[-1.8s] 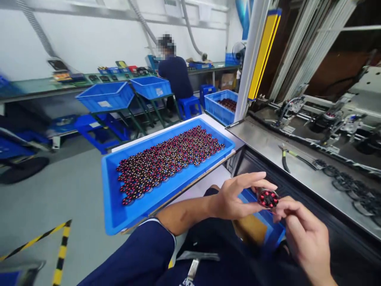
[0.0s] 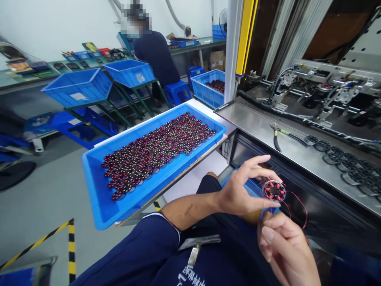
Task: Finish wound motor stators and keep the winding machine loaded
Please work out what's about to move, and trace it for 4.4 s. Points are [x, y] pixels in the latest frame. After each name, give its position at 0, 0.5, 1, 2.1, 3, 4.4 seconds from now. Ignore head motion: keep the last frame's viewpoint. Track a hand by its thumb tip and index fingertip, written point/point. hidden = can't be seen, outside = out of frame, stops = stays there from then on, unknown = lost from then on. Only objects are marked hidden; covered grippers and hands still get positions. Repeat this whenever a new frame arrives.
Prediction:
motor stator with red windings: [274, 191] [277, 210] [277, 201] [272, 208] [269, 201] [267, 204]
left hand: [284, 212]/[271, 157] [282, 240]/[288, 179] [287, 230]/[291, 192] [284, 225]/[285, 200] [280, 223]/[280, 194] [273, 220]/[280, 198]
right hand: [263, 229]/[263, 231] [292, 218]/[293, 243] [276, 222]/[275, 235] [283, 213]/[284, 216] [282, 213]/[285, 204] [278, 223]/[279, 225]

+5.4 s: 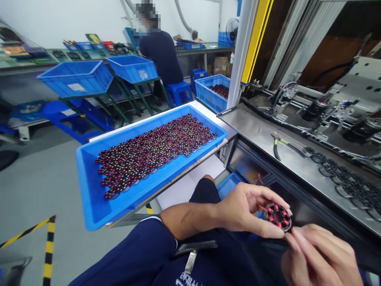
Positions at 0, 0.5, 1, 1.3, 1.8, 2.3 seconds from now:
motor stator with red windings: [278, 217] [278, 217] [286, 213] [286, 225] [290, 218] [289, 220]
left hand: [289, 252]/[290, 214] [291, 251]/[281, 199] [271, 216]/[286, 214] [274, 229]/[270, 205] [289, 242]/[285, 210] [291, 245]/[292, 210]
right hand: [289, 233]/[285, 236] [288, 226]/[287, 227] [300, 224]/[298, 227] [301, 229]/[299, 232] [303, 230]/[303, 231] [288, 212]/[282, 211]

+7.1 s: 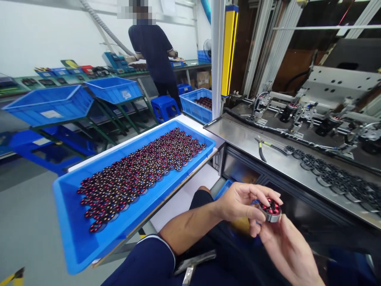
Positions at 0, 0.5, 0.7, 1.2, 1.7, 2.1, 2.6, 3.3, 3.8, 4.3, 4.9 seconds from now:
motor stator with red windings: [271, 210] [278, 219] [276, 217] [272, 215] [274, 229] [264, 223] [239, 184] [229, 187] [243, 187] [252, 197] [252, 198]
green and black cutting pliers: [263, 144] [263, 144] [263, 144] [263, 144] [263, 144] [263, 144] [262, 143] [267, 145] hidden hidden [263, 230]
left hand: [267, 226]/[265, 208] [287, 250]/[283, 208] [287, 242]/[283, 208] [284, 238]/[283, 209] [281, 247]/[289, 227] [270, 233]/[279, 219] [246, 199]/[244, 180] [233, 189]/[236, 181] [249, 198]/[249, 181] [259, 210]/[258, 191] [260, 212]/[258, 193]
right hand: [284, 215]/[263, 216] [273, 228]/[286, 214] [277, 233]/[287, 219] [291, 224]/[289, 229] [294, 229]/[290, 237] [277, 236]/[277, 229] [262, 154]/[267, 147] [265, 148]/[268, 146] unknown

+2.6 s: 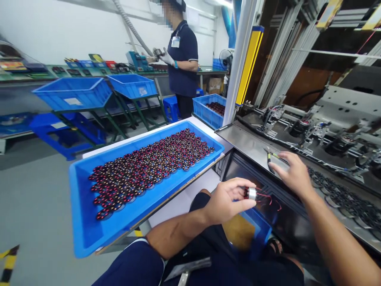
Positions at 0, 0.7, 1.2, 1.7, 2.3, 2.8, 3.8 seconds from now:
motor stator with red windings: [251, 193] [241, 195] [253, 197] [262, 208] [263, 209] [262, 209] [267, 221]
green and black cutting pliers: [272, 156] [276, 158] hidden hidden [271, 244] [277, 243] [274, 243]
left hand: [257, 209]/[255, 190] [246, 198]/[247, 190] [260, 208]/[259, 192] [270, 222]/[268, 202] [270, 224]/[269, 205] [270, 223]/[269, 205] [271, 229]/[274, 217]

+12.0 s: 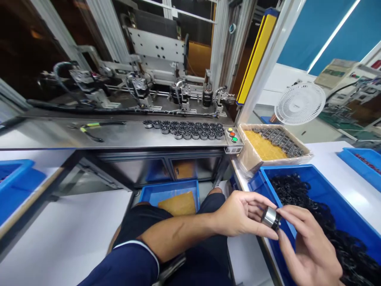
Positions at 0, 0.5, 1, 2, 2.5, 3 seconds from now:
motor stator with red windings: [270, 217] [263, 214] [264, 213] [269, 211] [247, 206] [251, 201]
black plastic stator end cap: [277, 222] [270, 218] [271, 218] hidden hidden hidden
left hand: [275, 258]/[274, 209] [269, 253]/[269, 208] [269, 250]/[269, 207] [271, 219]/[278, 206] [265, 234]/[265, 201] [261, 231]/[265, 194]
right hand: [279, 226]/[278, 214] [272, 223]/[272, 212] [270, 225]/[273, 211] [300, 194]/[296, 186] unknown

